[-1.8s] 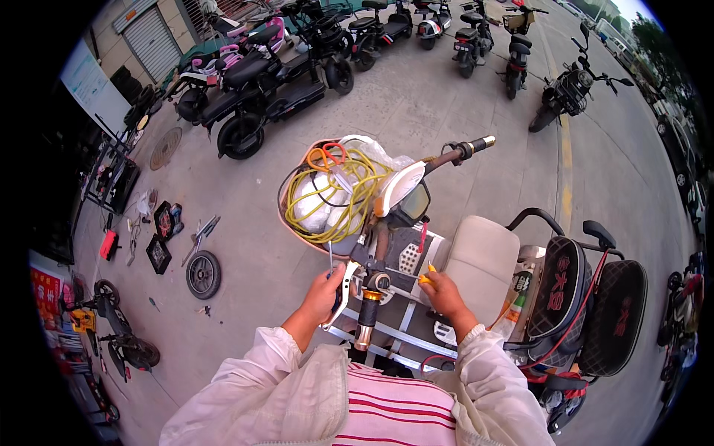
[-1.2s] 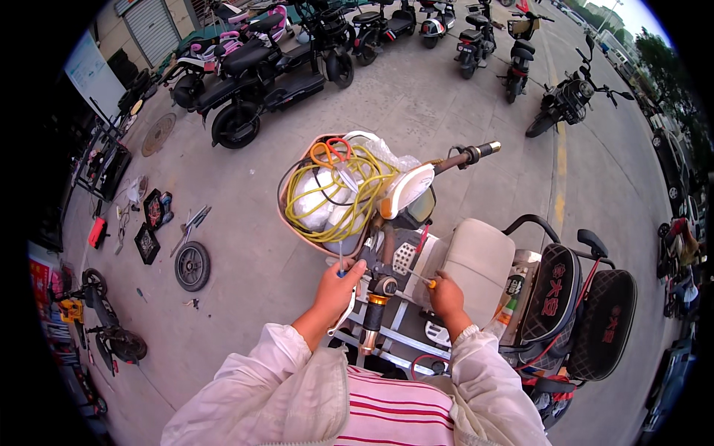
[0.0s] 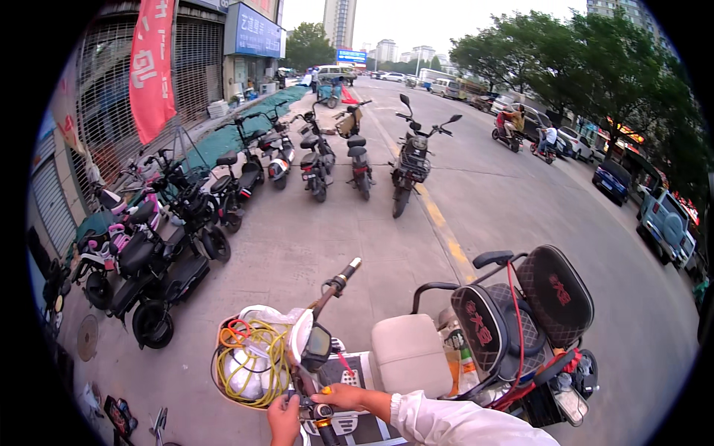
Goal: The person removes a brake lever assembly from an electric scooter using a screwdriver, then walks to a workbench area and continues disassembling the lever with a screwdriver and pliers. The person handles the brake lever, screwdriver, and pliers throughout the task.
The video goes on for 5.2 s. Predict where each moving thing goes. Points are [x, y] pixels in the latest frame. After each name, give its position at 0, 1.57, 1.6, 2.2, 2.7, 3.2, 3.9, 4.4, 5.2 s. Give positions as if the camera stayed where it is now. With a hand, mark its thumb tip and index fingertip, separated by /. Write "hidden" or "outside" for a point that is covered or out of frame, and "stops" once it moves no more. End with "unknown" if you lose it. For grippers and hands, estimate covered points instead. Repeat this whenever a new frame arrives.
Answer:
blue-handled screwdriver: [286, 398] [290, 395] [290, 394] [295, 408] [299, 403] [305, 404] [302, 402] outside hidden
yellow-handled screwdriver: [326, 390] [335, 437] [337, 438] [357, 440] [363, 436] [366, 437] [365, 436] [378, 432] [307, 393]
gold brake lever assembly: [303, 411] [304, 429] [304, 429] [318, 436] [320, 432] [327, 436] [323, 434] [325, 430] [337, 430]
left hand: [292, 398]/[294, 404] [302, 391]/[289, 395] [301, 393]/[292, 398] [306, 402]/[308, 407] [309, 400]/[312, 405] [311, 398]/[311, 405] [313, 399]/[311, 402] [297, 412]/[315, 419] [321, 418]/[344, 427]
right hand: [310, 397]/[319, 407] [318, 443]/outside [321, 443]/[334, 445] [338, 445]/[350, 445] [345, 445]/[352, 442] [347, 445]/[354, 443] outside/[354, 445] [361, 434]/[366, 436] [309, 409]/[332, 391]

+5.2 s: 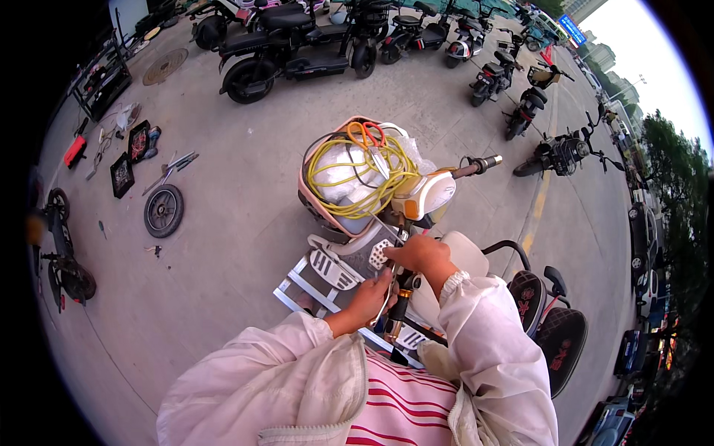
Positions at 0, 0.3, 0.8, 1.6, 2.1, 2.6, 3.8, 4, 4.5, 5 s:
blue-handled screwdriver: hidden hidden hidden [369, 278] [370, 274] [371, 281] [371, 279] [366, 271] [349, 254] [393, 258]
yellow-handled screwdriver: [396, 237] [405, 227] [401, 242] [387, 267] [405, 271] [433, 277] [427, 270] [422, 269] [435, 324] [437, 329]
gold brake lever assembly: [387, 290] [400, 284] [400, 286] [399, 280] [409, 285] [424, 296] [423, 288] stops
left hand: [388, 269]/[396, 293] [402, 271]/[405, 293] [384, 264]/[387, 280] [400, 245]/[404, 261] [417, 247]/[412, 260] [431, 252]/[418, 263] [429, 252]/[420, 259] [415, 246]/[404, 256] [352, 224]/[357, 233] [403, 265]/[401, 251]
right hand: [387, 252]/[413, 255] [397, 256]/[411, 257] [399, 251]/[421, 266] [393, 276]/[420, 263] [407, 281]/[414, 274] [419, 285]/[419, 283] [421, 270]/[417, 273] [418, 269]/[411, 272] [439, 301]/[424, 301] [434, 316]/[418, 317]

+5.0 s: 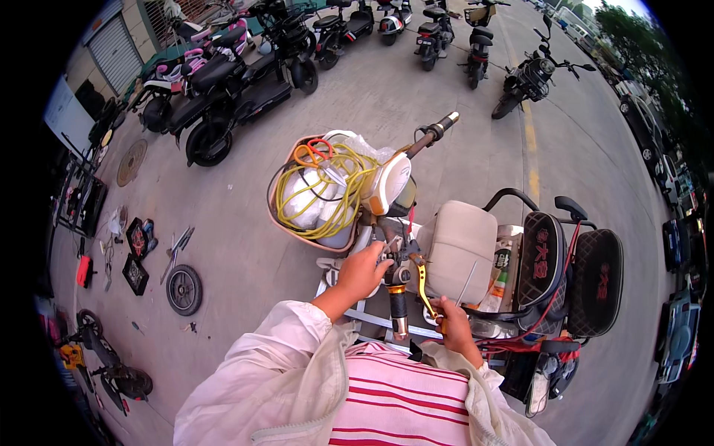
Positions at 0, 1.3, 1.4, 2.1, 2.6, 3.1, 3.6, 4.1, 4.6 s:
blue-handled screwdriver: [377, 260] [358, 283] [368, 251] [375, 246] [376, 245] [372, 247] [372, 246] [369, 250] [369, 244]
left hand: [389, 263]/[382, 250] [380, 244]/[374, 260] stops
right hand: [445, 298]/[431, 304] [444, 308]/[430, 312] [446, 307]/[432, 312] [445, 306]/[432, 312] [446, 307]/[433, 312] [445, 309]/[432, 314] [444, 311]/[431, 316] [444, 310]/[431, 316] [451, 313]/[438, 318]

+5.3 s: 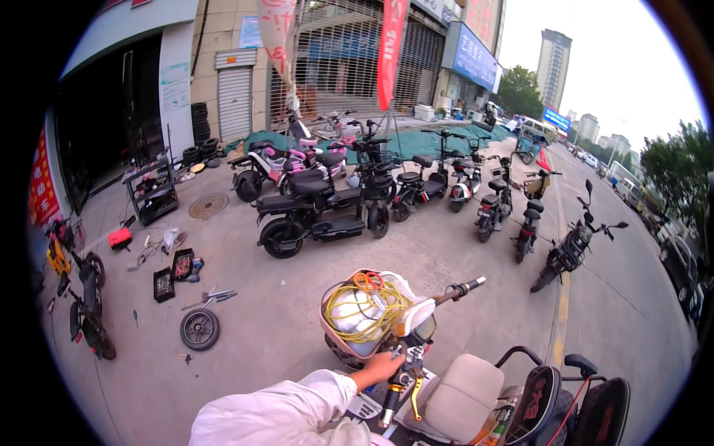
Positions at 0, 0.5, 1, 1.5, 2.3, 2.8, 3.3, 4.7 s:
blue-handled screwdriver: [394, 356] [390, 384] [394, 387] [333, 371] [213, 365] [227, 345] [334, 374] [462, 413]
yellow-handled screwdriver: hidden hidden hidden hidden hidden hidden outside [418, 420]
left hand: [402, 356]/[391, 366] [420, 353]/[411, 373] [418, 357]/[413, 372] [340, 352]/[345, 357] [199, 354]/[203, 352] [224, 332]/[225, 332] [339, 379]/[344, 379] [434, 402]/[432, 404]
right hand: outside outside [415, 438]/[407, 440] [406, 435]/[398, 439] [375, 421]/[371, 427] [374, 445]/outside outside [460, 417]/[452, 418]

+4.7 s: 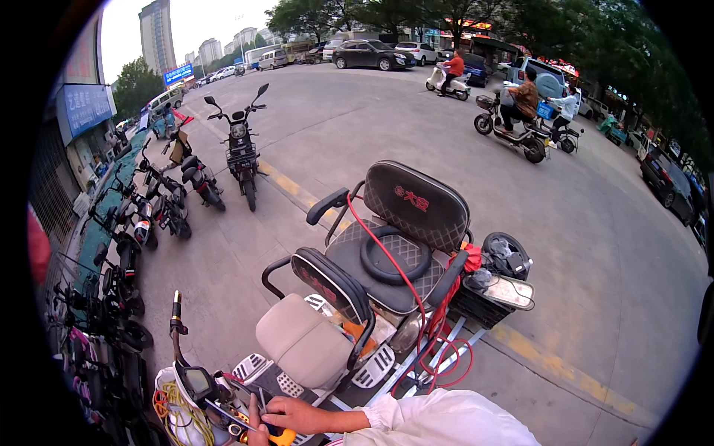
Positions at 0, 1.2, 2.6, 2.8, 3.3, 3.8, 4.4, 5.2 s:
blue-handled screwdriver: [266, 410] [247, 432] [266, 415] [266, 414] [246, 407] [240, 408] [243, 412] [234, 404]
yellow-handled screwdriver: [280, 437] [229, 443] stops
left hand: [258, 423]/[266, 419] [221, 424]/[224, 421] outside outside [222, 444]/[223, 445] [223, 445]/outside stops
right hand: [266, 417]/[272, 418] [251, 440]/[248, 428] [266, 416]/[271, 415] [266, 416]/[271, 415] [245, 409]/[249, 402] [238, 412]/[243, 404] [245, 414]/[246, 403] [238, 408]/[235, 398]

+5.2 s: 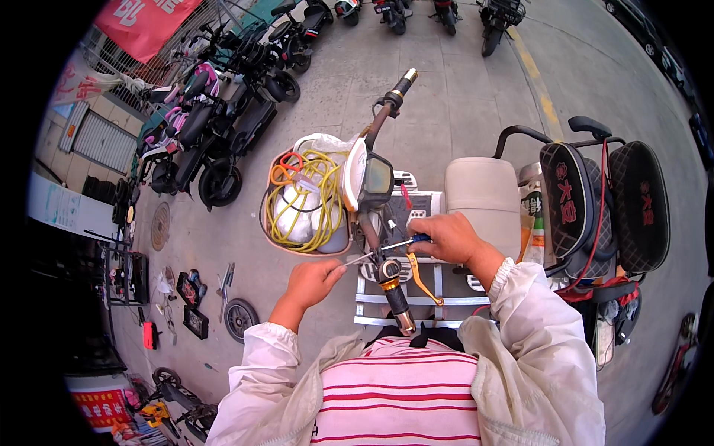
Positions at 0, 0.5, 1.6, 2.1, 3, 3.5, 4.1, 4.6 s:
blue-handled screwdriver: [412, 240] [406, 243] [418, 246] [423, 250] [427, 246] [417, 251] [398, 249] [399, 249]
yellow-handled screwdriver: [349, 263] [344, 265] [362, 272] [372, 276] [376, 271] [354, 265] [335, 250] [340, 257]
left hand: [344, 270]/[336, 273] [349, 267]/[335, 272] [362, 276]/[352, 280] [369, 276]/[357, 281] [374, 274]/[362, 279] [352, 266]/[340, 270] [337, 249]/[322, 251] [341, 252]/[327, 255]
right hand: [414, 248]/[421, 234] [404, 234]/[425, 244] [411, 236]/[437, 241] [417, 239]/[435, 243] [420, 234]/[439, 240] [408, 235]/[431, 249] [395, 234]/[414, 252] [397, 234]/[412, 249]

